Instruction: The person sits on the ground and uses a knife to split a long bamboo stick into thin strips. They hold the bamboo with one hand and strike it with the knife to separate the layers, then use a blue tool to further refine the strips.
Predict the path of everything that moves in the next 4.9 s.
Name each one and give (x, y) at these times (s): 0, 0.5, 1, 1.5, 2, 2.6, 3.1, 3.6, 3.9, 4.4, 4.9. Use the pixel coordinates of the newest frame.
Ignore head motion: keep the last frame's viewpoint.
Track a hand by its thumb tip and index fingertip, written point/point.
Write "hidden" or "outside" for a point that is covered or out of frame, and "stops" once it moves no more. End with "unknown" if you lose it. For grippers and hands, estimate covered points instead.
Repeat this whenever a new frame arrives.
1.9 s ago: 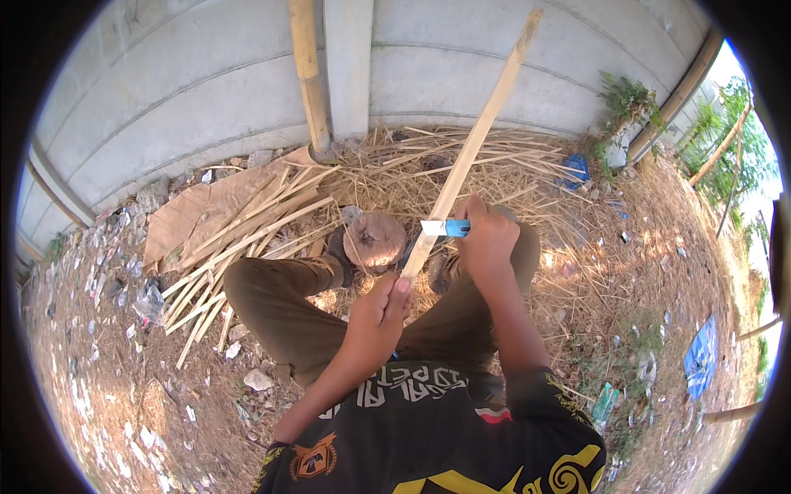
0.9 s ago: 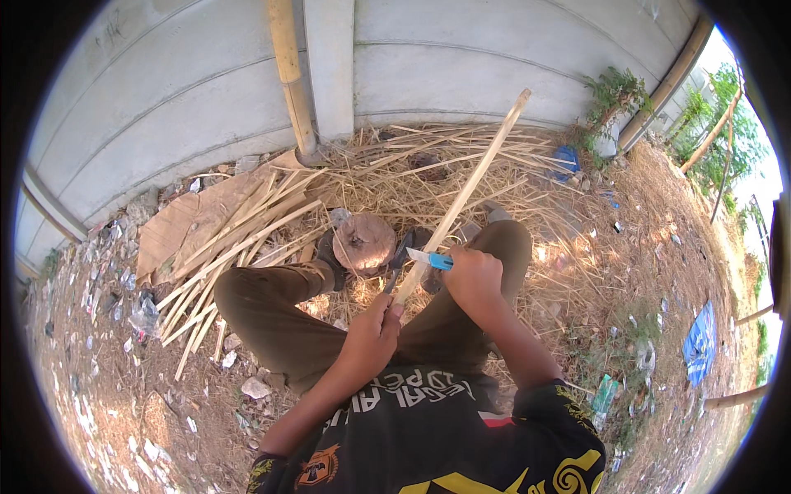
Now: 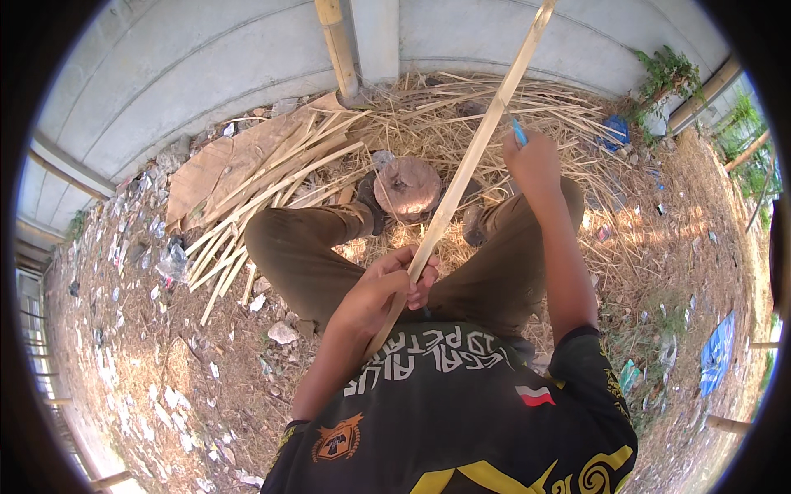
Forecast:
long flat bamboo strip: (468, 167) (472, 177) (476, 133) (485, 105) (536, 153) (500, 125) (460, 100) (504, 176) (426, 163) (432, 133) (448, 142)
blue utility knife: (519, 133) (530, 140) (466, 205) (475, 162) (622, 80) (458, 219) (459, 144) (578, 96) (555, 119) (419, 191) (462, 137)
left hand: (415, 288)/(435, 262) (420, 289)/(440, 263) (424, 244)/(432, 264) (427, 235)/(431, 265) (430, 287)/(429, 310) (430, 251)/(432, 266) (417, 231)/(412, 249) (408, 297)/(402, 312) (377, 291)/(381, 305) (402, 228)/(395, 229) (404, 255)/(401, 245)
right hand: (511, 135)/(518, 152) (517, 141)/(522, 157) (476, 198)/(481, 198) (497, 142)/(500, 143) (617, 97)/(620, 104) (476, 210)/(480, 210) (477, 141)/(479, 142) (567, 112)/(569, 116) (544, 128)/(546, 134) (435, 195)/(440, 196) (482, 147)/(484, 152)

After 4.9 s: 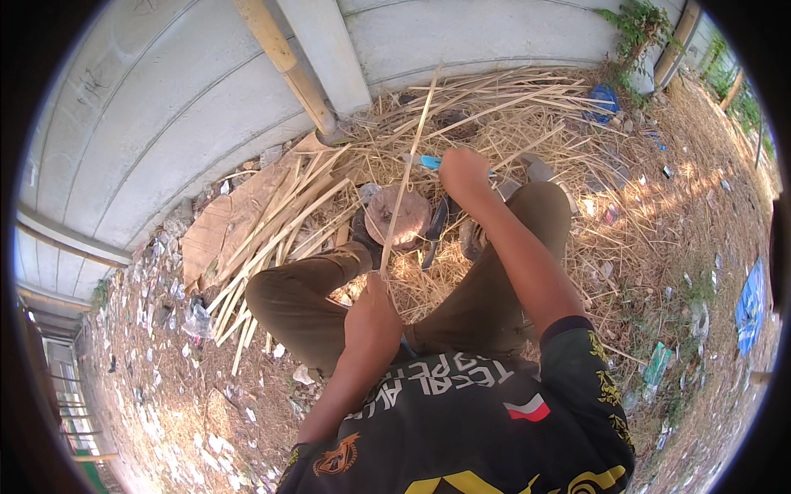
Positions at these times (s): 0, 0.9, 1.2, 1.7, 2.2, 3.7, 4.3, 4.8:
long flat bamboo strip: (405, 179) (378, 243) (363, 222) (349, 220) (421, 199) (380, 204) (378, 201) (336, 186)
blue utility knife: (429, 162) (435, 152) (399, 188) (372, 229) (427, 158) (405, 170) (411, 163) (384, 199)
left hand: (383, 301)/(379, 292) (343, 391)/(344, 398) (355, 328)/(363, 338) (350, 281)/(352, 291) (397, 302)/(392, 308) (367, 320)/(360, 324) (343, 362)/(349, 374) (340, 308)/(354, 322)
right hand: (451, 167)/(456, 171) (440, 167)/(449, 168) (413, 197)/(420, 194) (388, 228)/(394, 224) (438, 171)/(441, 172) (423, 183)/(425, 178) (409, 174)/(416, 183) (376, 211)/(383, 213)

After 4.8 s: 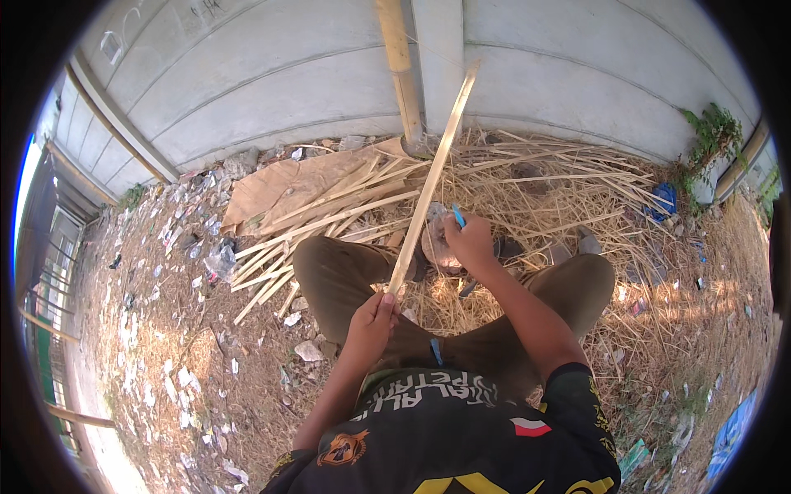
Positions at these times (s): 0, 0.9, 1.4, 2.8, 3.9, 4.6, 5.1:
long flat bamboo strip: (429, 188) (475, 214) (469, 255) (439, 271) (436, 268) (422, 240) (430, 266)
blue utility knife: (459, 217) (504, 179) (543, 175) (515, 191) (497, 188) (446, 214) (491, 193)
left hand: (391, 295)/(397, 313) (412, 322)/(412, 345) (371, 373)/(366, 393) (355, 388)/(344, 399) (364, 382)/(354, 396) (370, 361)/(372, 379) (353, 386)/(352, 404)
right hand: (448, 225)/(452, 230) (517, 192)/(518, 195) (542, 195)/(542, 199) (519, 208)/(521, 209) (505, 207)/(507, 208) (462, 223)/(465, 224) (500, 210)/(502, 212)

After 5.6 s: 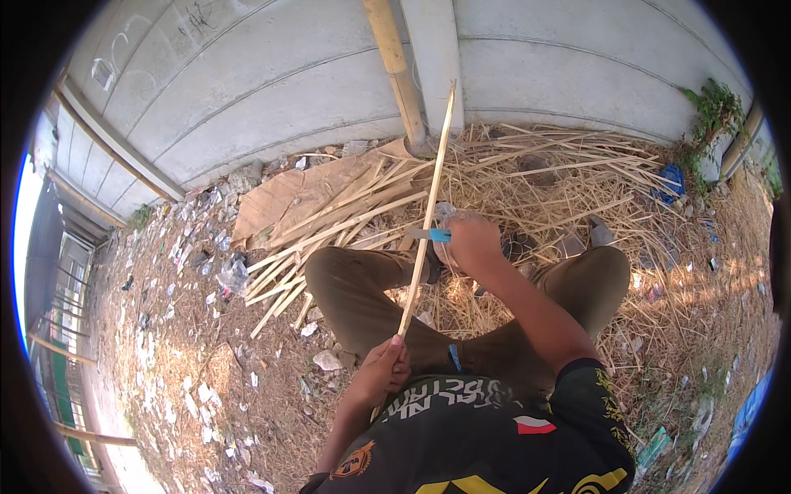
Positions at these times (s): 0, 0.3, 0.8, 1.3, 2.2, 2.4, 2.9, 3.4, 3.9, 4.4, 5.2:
long flat bamboo strip: (429, 216) (459, 242) (445, 210) (418, 196) (475, 256) (453, 212) (423, 208) (451, 233) (429, 239) (447, 270) (438, 234)
blue utility knife: (438, 235) (507, 176) (488, 195) (423, 243) (519, 177) (505, 193) (412, 269) (471, 204) (438, 230) (493, 202) (476, 193)
left hand: (399, 338)/(400, 360) (404, 366)/(399, 388) (396, 343)/(397, 365) (406, 302)/(407, 326) (393, 369)/(384, 384) (399, 344)/(404, 359) (393, 324)/(396, 332) (411, 341)/(408, 351) (388, 354)/(381, 360) (379, 384)/(371, 387) (389, 357)/(395, 366)
right hand: (456, 233)/(459, 230) (519, 191)/(521, 194) (486, 199)/(491, 202) (445, 244)/(447, 244) (503, 195)/(507, 202) (488, 203)/(493, 211) (436, 266)/(439, 266) (486, 215)/(491, 218) (458, 230)/(461, 232) (504, 205)/(506, 209) (474, 208)/(480, 212)

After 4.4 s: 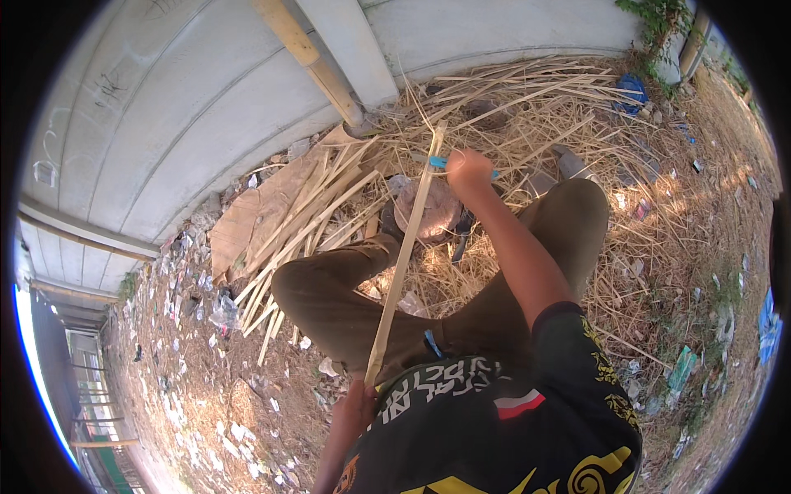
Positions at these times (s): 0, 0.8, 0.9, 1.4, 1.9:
long flat bamboo strip: (405, 251) (384, 218) (384, 216) (341, 232) (355, 238)
blue utility knife: (439, 163) (416, 160) (394, 195) (361, 291) (382, 242)
left hand: (370, 386)/(364, 390) (370, 357)/(381, 364) (377, 345)/(385, 351) (357, 337)/(371, 339) (369, 338)/(376, 341)
right hand: (452, 163)/(455, 167) (418, 176)/(426, 179) (408, 201)/(414, 198) (381, 283)/(385, 282) (402, 244)/(404, 245)

